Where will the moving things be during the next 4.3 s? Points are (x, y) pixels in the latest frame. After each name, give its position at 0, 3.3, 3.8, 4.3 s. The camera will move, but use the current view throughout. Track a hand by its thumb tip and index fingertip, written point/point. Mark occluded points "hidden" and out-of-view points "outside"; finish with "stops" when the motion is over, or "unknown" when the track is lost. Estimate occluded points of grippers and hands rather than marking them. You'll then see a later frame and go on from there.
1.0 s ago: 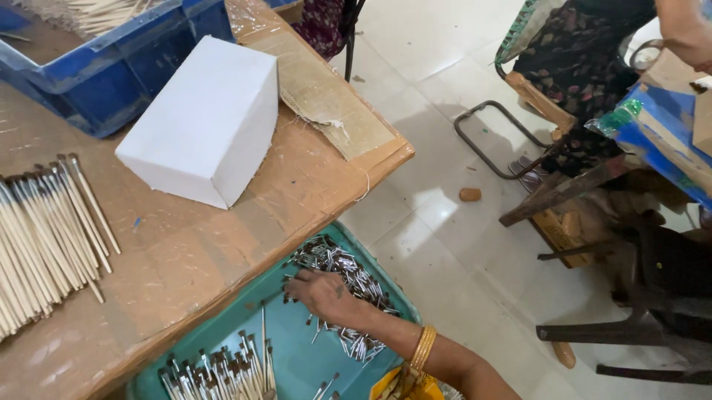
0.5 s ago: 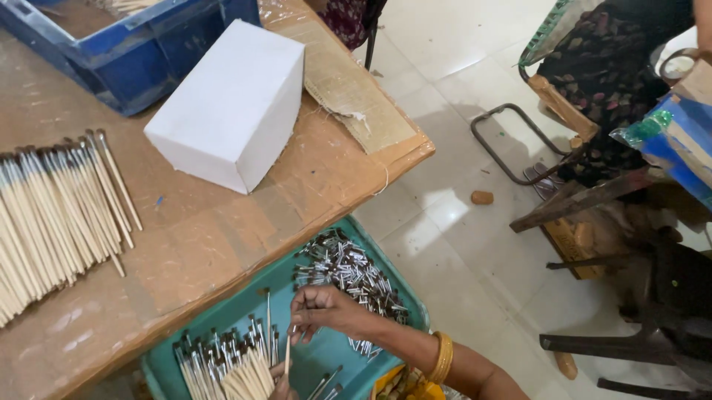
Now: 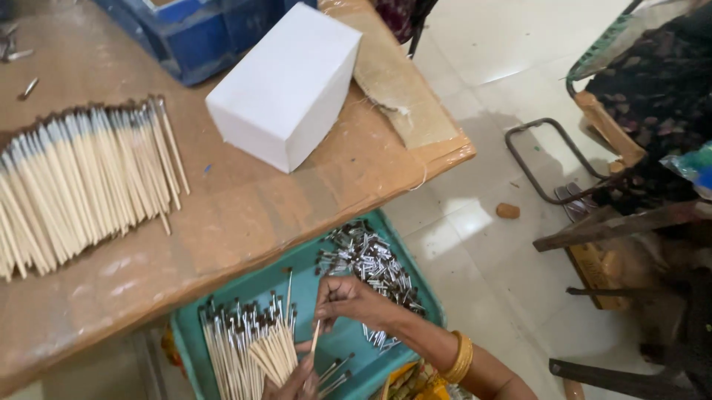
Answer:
bundle of bare wooden handles: (275, 358) hidden (284, 341) (314, 351)
right hand: (319, 311)/(322, 312) (332, 285)/(331, 286) (336, 289)/(337, 289) (327, 296)/(333, 297)

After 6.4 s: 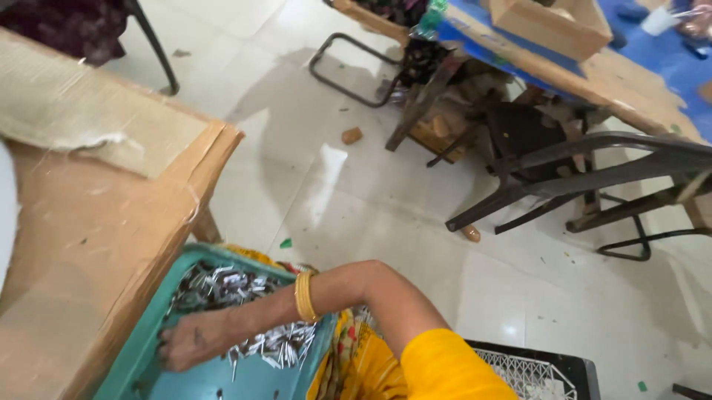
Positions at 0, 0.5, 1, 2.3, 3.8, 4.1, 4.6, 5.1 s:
right hand: (177, 357)/(175, 352) (187, 355)/(171, 352) outside (153, 373)/(160, 372) outside outside (157, 327)/(149, 325) (144, 391)/(154, 392)

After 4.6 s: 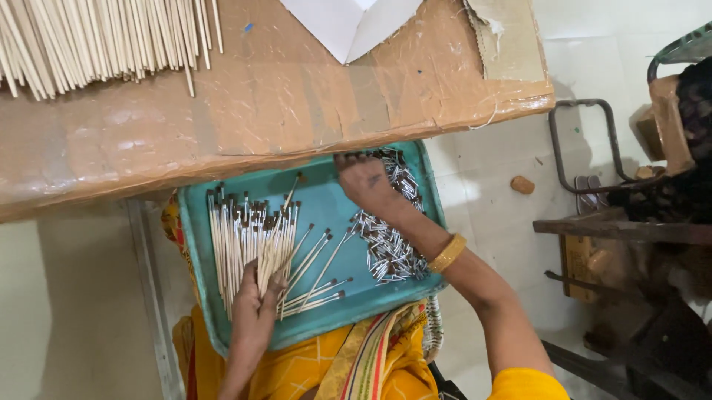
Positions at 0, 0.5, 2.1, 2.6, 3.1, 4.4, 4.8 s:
bundle of bare wooden handles: (270, 262) (285, 259) hidden hidden (283, 256) (284, 256) (293, 259)
left hand: (279, 277)/(271, 258) (309, 262)/(315, 249) unknown
right hand: (351, 178)/(348, 172) (343, 205)/(341, 210) (359, 183)/(359, 166) (350, 204)/(346, 208) (343, 218)/(344, 222) (342, 199)/(342, 200) (341, 216)/(346, 220)

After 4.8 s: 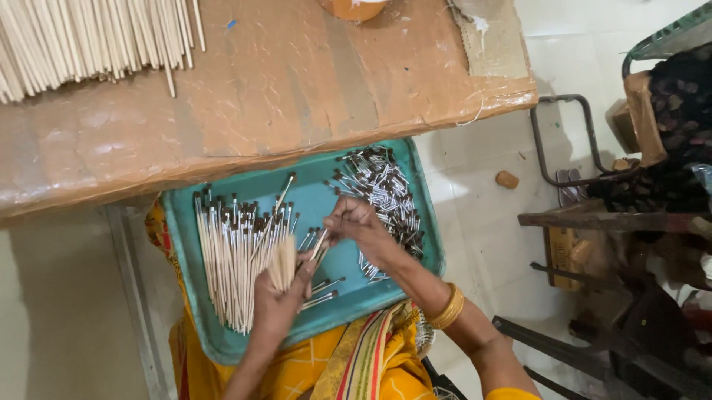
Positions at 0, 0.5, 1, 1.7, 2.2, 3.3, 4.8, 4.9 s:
bundle of bare wooden handles: (283, 264) (290, 277) (262, 271) (282, 270) (302, 272) (260, 275) (260, 284) (262, 284)
thin wooden paintbrush: (318, 244) (315, 261) hidden hidden hidden hidden hidden hidden
left hand: (310, 270)/(312, 253) (284, 289)/(288, 259) (271, 281)/(279, 273) (304, 273)/(311, 260) (308, 273)/(312, 258) (273, 274)/(282, 266) (272, 304)/(286, 274) (259, 291)/(269, 267)
right hand: (330, 220)/(335, 223) (346, 203)/(340, 194) (349, 187)/(346, 181) (336, 223)/(337, 226) (328, 230)/(332, 234) (322, 185)/(321, 177) (301, 228)/(291, 222) (325, 206)/(324, 200)

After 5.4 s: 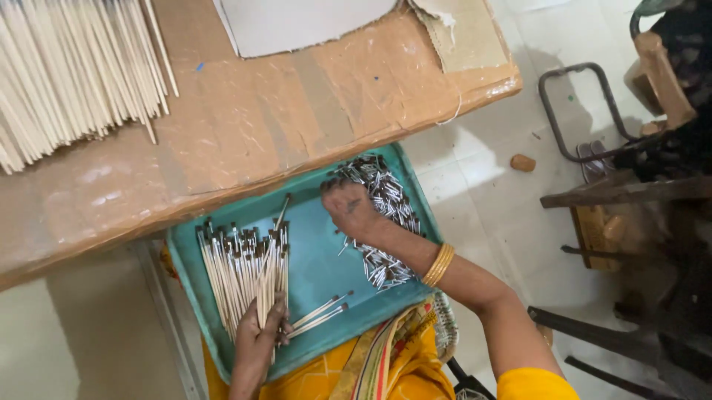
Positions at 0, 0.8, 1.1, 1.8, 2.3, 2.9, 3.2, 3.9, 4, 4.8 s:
bundle of bare wooden handles: (268, 294) (281, 283) (304, 285) (265, 299) (281, 287) (302, 295) (272, 297) (277, 296) (273, 295) (280, 296)
left hand: (278, 306)/(284, 297) (305, 290)/(313, 272) (310, 291)/(310, 270) (280, 308)/(285, 301) (302, 292)/(309, 273) (296, 309)/(296, 284) (283, 310)/(288, 300) (304, 298)/(302, 281) (304, 299)/(303, 283) (311, 299)/(314, 291)
right hand: (329, 209)/(334, 205) (332, 234)/(332, 236) (325, 241)/(330, 245) (343, 218)/(337, 209) (326, 232)/(326, 237) (324, 253)/(329, 257) (339, 203)/(331, 192) (322, 239)/(325, 243) (323, 240)/(326, 244) (327, 252)/(332, 253)

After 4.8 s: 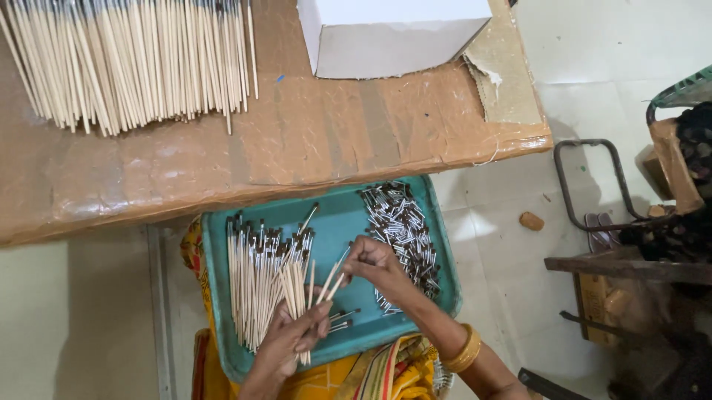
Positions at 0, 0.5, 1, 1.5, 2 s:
bundle of bare wooden handles: (295, 298) (332, 284) (273, 299) (298, 287) (285, 298)
thin wooden paintbrush: hidden hidden hidden (334, 276) (307, 286)
left hand: (325, 306)/(327, 300) (323, 298)/(325, 275) (290, 298)/(288, 280) (320, 295)/(327, 283) (290, 312)/(291, 292)
right hand: (347, 264)/(351, 266) (369, 269)/(360, 256) (356, 236)/(359, 230) (354, 243)/(354, 247) (360, 244)/(354, 228)

